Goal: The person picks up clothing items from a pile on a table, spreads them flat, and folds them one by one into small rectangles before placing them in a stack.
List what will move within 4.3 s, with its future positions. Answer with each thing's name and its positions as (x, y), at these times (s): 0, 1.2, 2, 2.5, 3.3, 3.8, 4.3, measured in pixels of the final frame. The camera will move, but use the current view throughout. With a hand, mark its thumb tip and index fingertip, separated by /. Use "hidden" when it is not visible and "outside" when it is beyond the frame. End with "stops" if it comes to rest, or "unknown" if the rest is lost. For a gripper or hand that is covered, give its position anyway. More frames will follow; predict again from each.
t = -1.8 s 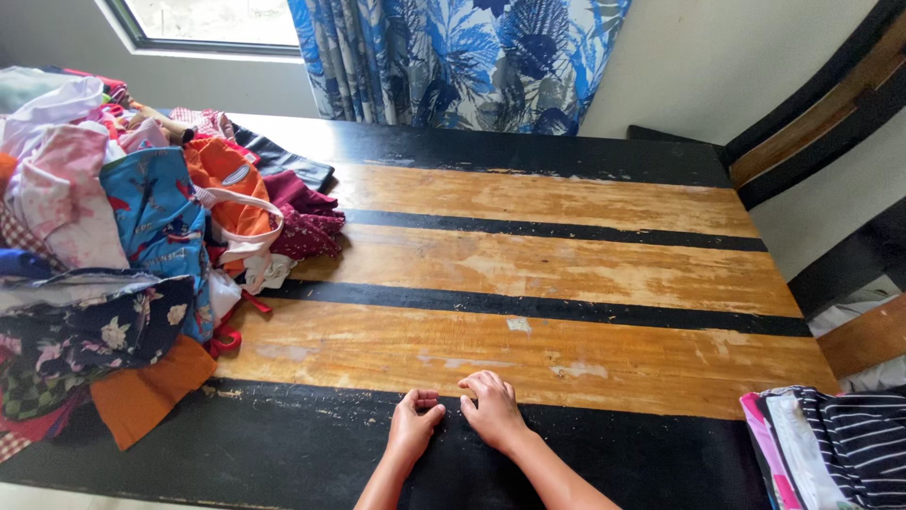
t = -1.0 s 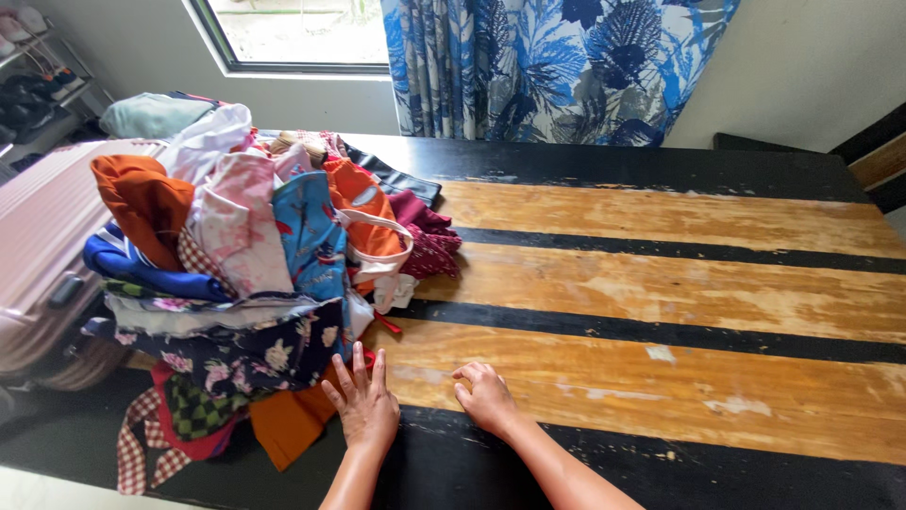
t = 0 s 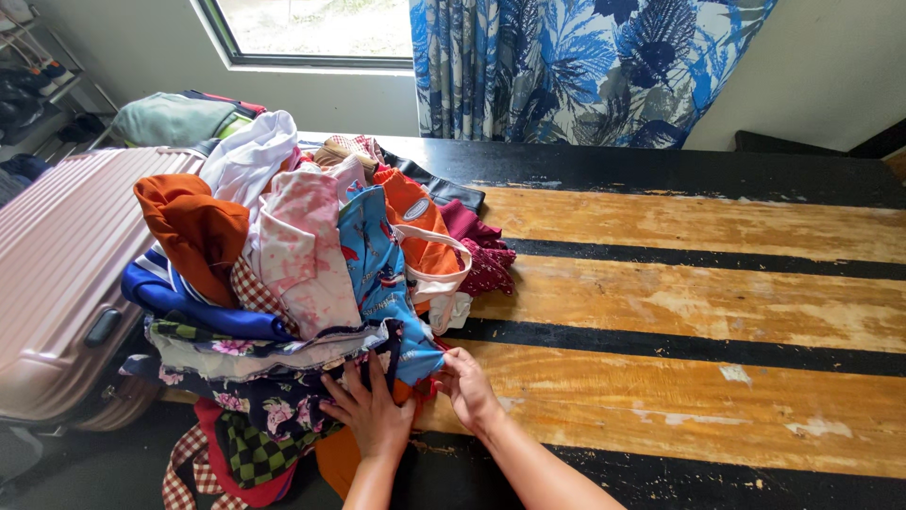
blue superhero-print shirt: (382, 283) (454, 339) (463, 332) (587, 372) (740, 408) (787, 446) (791, 443)
left hand: (417, 395)/(372, 351) (406, 408)/(393, 347) (400, 388)/(381, 337) (417, 391)/(396, 340) (689, 415)/(687, 409) (578, 379)/(555, 377) (663, 472)/(651, 468)
right hand: (448, 356)/(447, 359) (536, 332)/(552, 313) (500, 333)/(507, 335) (668, 358)/(637, 339) (769, 393)/(748, 377) (797, 409)/(790, 386) (784, 479)/(786, 465)

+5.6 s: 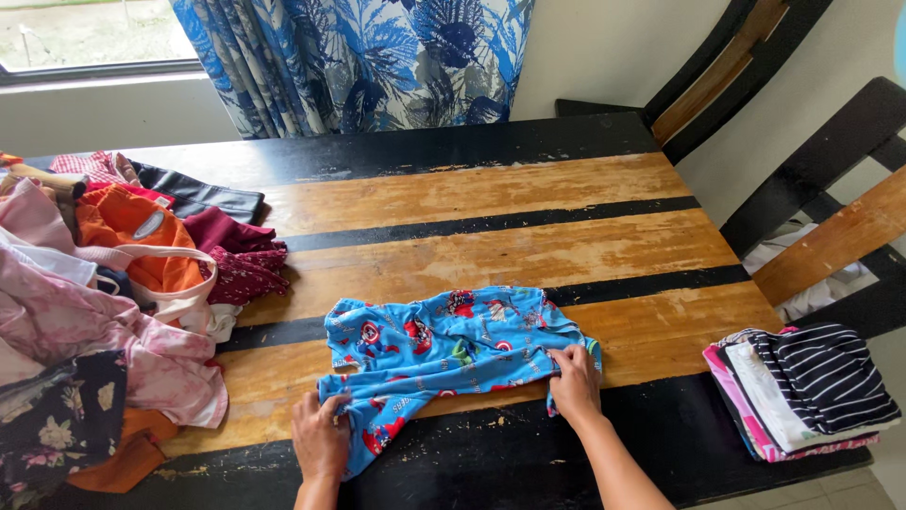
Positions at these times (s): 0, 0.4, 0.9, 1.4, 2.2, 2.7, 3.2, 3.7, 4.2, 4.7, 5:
blue superhero-print shirt: (453, 354) (442, 361) (469, 403) (477, 405) (481, 359) (482, 357) (474, 360) (474, 250) (475, 285) (479, 296) (481, 325)
left hand: (341, 412)/(343, 392) (370, 404)/(369, 407) (337, 333)/(336, 328) (360, 352)/(369, 346) (416, 361)/(384, 343) (388, 338)/(364, 318) (370, 334)/(363, 340) (332, 217)/(327, 207) (364, 360)/(376, 348) (357, 382)/(361, 384) (376, 442)/(369, 435)
right hand: (559, 376)/(551, 352) (560, 350)/(547, 340) (576, 324)/(573, 324) (574, 329)/(579, 330) (538, 328)/(539, 303) (542, 307)/(549, 281) (554, 299)/(562, 302) (613, 194)/(608, 184) (594, 330)/(586, 310) (615, 326)/(616, 328) (611, 386)/(596, 376)

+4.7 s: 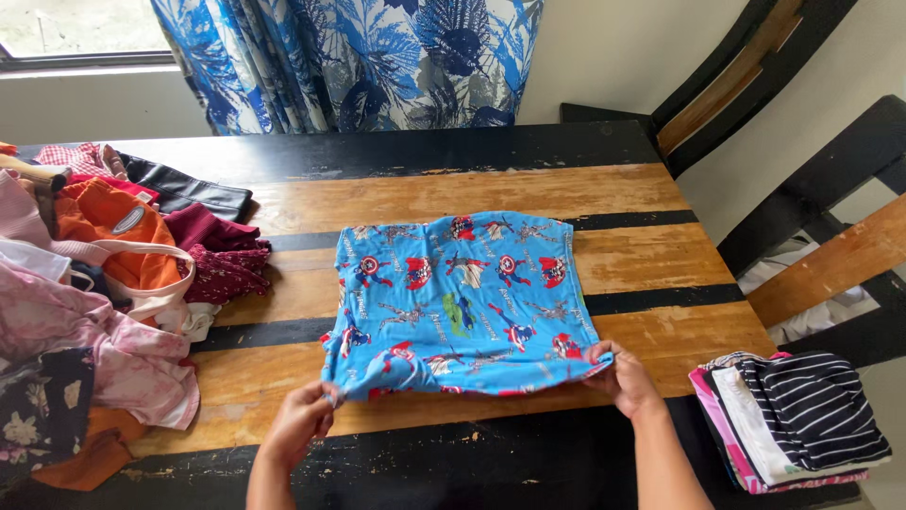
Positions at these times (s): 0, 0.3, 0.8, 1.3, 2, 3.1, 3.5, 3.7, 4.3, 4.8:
blue superhero-print shirt: (462, 312) (463, 341) (465, 339) (461, 306) (459, 310) (463, 334) (466, 332) (466, 331) (470, 352) (469, 364)
left hand: (332, 393)/(336, 395) (348, 456)/(342, 448) (348, 478)/(335, 462) (338, 333)/(340, 344) (322, 347)/(324, 356) (262, 379)/(292, 387) (340, 384)/(330, 367) (352, 371)/(331, 379) (332, 401)/(321, 408) (407, 411)/(396, 378)
right hand: (599, 350)/(599, 352) (592, 411)/(578, 400) (601, 412)/(612, 406) (591, 314)/(584, 324) (590, 344)/(590, 347) (598, 362)/(607, 372) (597, 361)/(602, 356) (598, 345)/(607, 357) (602, 372)/(612, 371) (515, 392)/(525, 361)

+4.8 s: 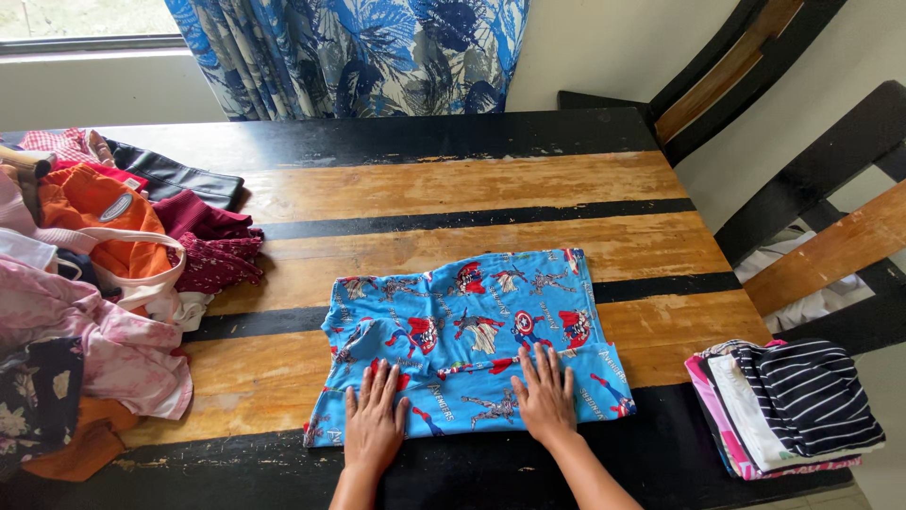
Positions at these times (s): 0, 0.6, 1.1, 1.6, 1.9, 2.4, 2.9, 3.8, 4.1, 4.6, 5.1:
left hand: (405, 399)/(393, 367) (353, 398)/(316, 379) (325, 397)/(310, 419) (363, 358)/(360, 349) (398, 338)/(396, 324) (392, 361)/(391, 340) (360, 345)/(360, 339) (395, 388)/(379, 353) (362, 328)/(342, 306) (357, 300)/(349, 331) (356, 302)/(364, 298)
right hand: (513, 379)/(523, 348) (546, 366)/(554, 339) (608, 364)/(621, 371) (469, 353)/(471, 348) (415, 355)/(425, 359) (422, 363)/(425, 353) (429, 361)/(426, 351) (425, 411)/(417, 383) (497, 340)/(487, 322) (532, 281)/(532, 257) (534, 286)/(538, 276)

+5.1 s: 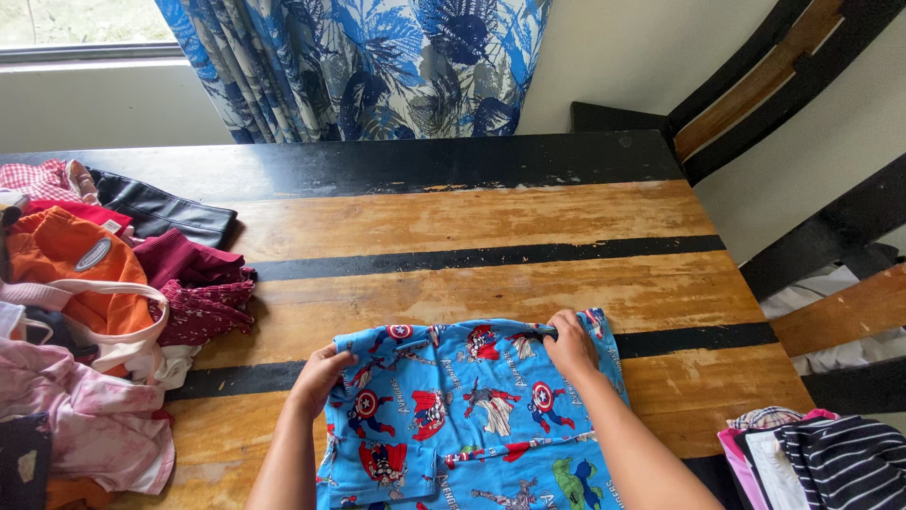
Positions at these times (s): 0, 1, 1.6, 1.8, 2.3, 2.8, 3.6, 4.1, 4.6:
blue superhero-print shirt: (474, 418) (481, 455) (485, 458) (486, 455) (488, 449) (478, 432) (470, 432) (476, 441) (475, 444)
left hand: (355, 355)/(363, 350) (343, 478)/(346, 479) (338, 477)/(347, 444) (346, 478)/(347, 455) (342, 390)/(344, 375) (321, 391)/(315, 370) (352, 405)/(331, 374) outside/(374, 465) (332, 485)/(329, 478)
right hand: (547, 337)/(551, 325) (621, 428)/(619, 417) (642, 408)/(644, 390) (638, 403)/(639, 391) (613, 367)/(610, 365) (618, 357)/(620, 350) (581, 389)/(595, 359) (486, 445)/(481, 436) (413, 494)/(401, 477)

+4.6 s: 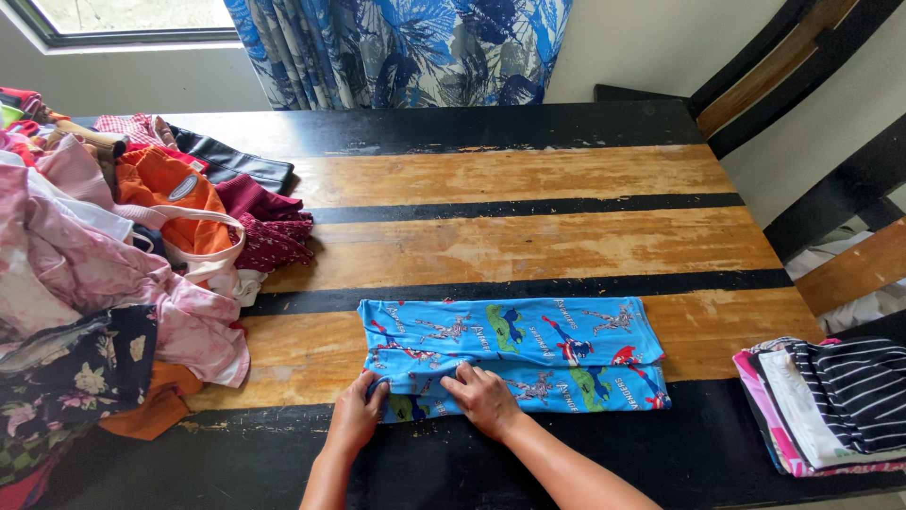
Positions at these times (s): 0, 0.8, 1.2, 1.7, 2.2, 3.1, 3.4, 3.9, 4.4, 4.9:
blue superhero-print shirt: (510, 357) (512, 359) (514, 360) (506, 357) (504, 357) (493, 357) (499, 356) (495, 360) (504, 354) (475, 352)
left hand: (385, 385)/(382, 381) (387, 370)/(395, 341) (379, 335)/(377, 344) (443, 355)/(440, 326) (438, 357)/(415, 324) (574, 342)/(555, 304) (564, 334)/(556, 304) (555, 342)/(550, 304) (563, 353)/(557, 319) (454, 308)/(480, 315)
right hand: (455, 395)/(444, 381) (465, 331)/(464, 333) (459, 336)/(469, 339) (448, 360)/(446, 333) (575, 347)/(581, 320) (637, 334)/(651, 337) (653, 324)/(664, 334) (623, 341)/(648, 332) (641, 317)/(618, 314) (555, 324)/(548, 293)

